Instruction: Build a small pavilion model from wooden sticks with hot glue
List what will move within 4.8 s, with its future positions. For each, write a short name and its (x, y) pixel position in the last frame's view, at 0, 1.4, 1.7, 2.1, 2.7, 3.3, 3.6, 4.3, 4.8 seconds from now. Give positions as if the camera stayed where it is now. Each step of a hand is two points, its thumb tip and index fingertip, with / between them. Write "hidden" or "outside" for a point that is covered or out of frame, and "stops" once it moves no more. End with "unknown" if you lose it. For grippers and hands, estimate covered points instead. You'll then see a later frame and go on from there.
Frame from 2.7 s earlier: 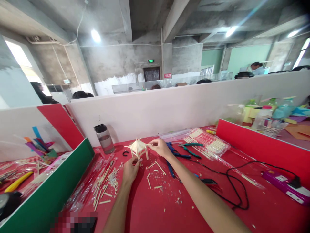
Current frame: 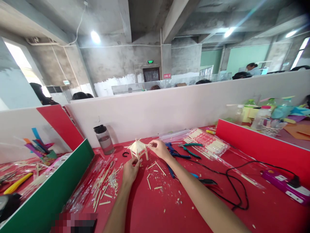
short wooden stick: (149, 145) (152, 146) (160, 158) (168, 166) (170, 169) (171, 170) (170, 170) (165, 165) (162, 166)
wooden stick: (160, 168) (160, 168) (160, 168) (160, 168) (160, 168) (160, 168) (162, 175) (160, 168) (158, 163)
left hand: (141, 160)/(141, 164) (136, 159)/(137, 161) (135, 159)/(134, 160) (140, 162)/(141, 162) (158, 176)/(167, 169) (158, 173)/(165, 170) (161, 175)/(165, 176) unknown
right hand: (148, 146)/(148, 146) (154, 147)/(154, 148) (161, 156)/(160, 157) (165, 161)/(165, 162) (166, 161)/(164, 162) (166, 162)/(163, 163) (165, 162)/(164, 162) (164, 161)/(163, 161) (161, 166)/(161, 165)

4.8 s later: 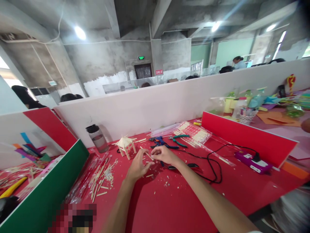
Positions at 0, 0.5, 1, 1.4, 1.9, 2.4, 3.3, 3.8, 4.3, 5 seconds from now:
short wooden stick: (152, 157) (148, 157) (146, 159) (145, 155) (145, 151) (145, 151) (146, 151) stops
wooden stick: (149, 155) (146, 151) (143, 154) (144, 151) (144, 149) (145, 148) (146, 148) (148, 147) stops
left hand: (152, 162)/(149, 152) (152, 163)/(152, 151) (150, 167)/(148, 151) (147, 165)/(143, 151) (146, 164)/(146, 153) (146, 163)/(147, 153) (146, 162)/(145, 153) (146, 160)/(145, 158) (146, 159)/(147, 159) (146, 159)/(148, 159)
right hand: (151, 157)/(151, 156) (150, 160)/(149, 160) (148, 163)/(147, 163) (146, 160)/(146, 159) (145, 159)/(145, 158) (144, 158)/(145, 157) (145, 157)/(146, 156) stops

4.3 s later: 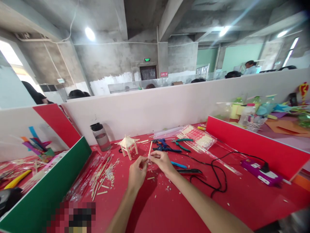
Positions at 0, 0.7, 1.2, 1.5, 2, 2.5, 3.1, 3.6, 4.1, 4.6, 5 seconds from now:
left hand: (148, 161)/(150, 160) (148, 161)/(150, 161) (147, 163)/(149, 158) (147, 163)/(150, 159) (147, 163)/(150, 160) (149, 161)/(149, 159) (150, 159)/(149, 158) (149, 159)/(149, 158) (150, 160)/(150, 159) (151, 164)/(150, 165) (151, 165)/(150, 170)

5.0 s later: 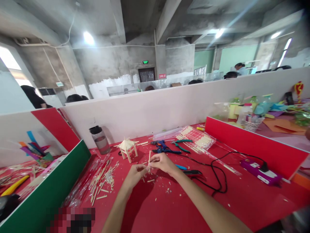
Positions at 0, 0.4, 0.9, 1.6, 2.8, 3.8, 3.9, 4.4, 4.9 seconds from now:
blue marker pen: (181, 167) (181, 167) (181, 167) (181, 167) (170, 163) (172, 161) (174, 161) (163, 158) (160, 148)
right hand: (149, 165)/(149, 164) (149, 166)/(149, 164) (148, 165)/(148, 163) (148, 166)/(148, 163) (169, 165)/(171, 162) (171, 167)/(173, 160) (173, 168)/(175, 159) (160, 156)/(152, 154) (155, 152)/(150, 154)

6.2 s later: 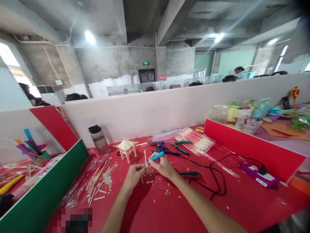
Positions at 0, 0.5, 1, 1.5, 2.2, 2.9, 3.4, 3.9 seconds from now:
blue marker pen: (156, 157) (156, 157) (156, 157) (165, 148) (172, 160) (159, 163) stops
left hand: (149, 166)/(148, 171) (149, 166)/(148, 171) (149, 166)/(148, 171) (149, 165)/(148, 171) (149, 165)/(148, 171) (149, 164)/(148, 167) (148, 163)/(147, 166) (146, 162)/(145, 164)
right hand: (151, 160)/(151, 161) (150, 161)/(150, 162) (150, 160)/(150, 162) (158, 149)/(156, 150) (169, 163)/(167, 160) (151, 169)/(152, 166) (149, 169)/(149, 165) (150, 164)/(149, 161)

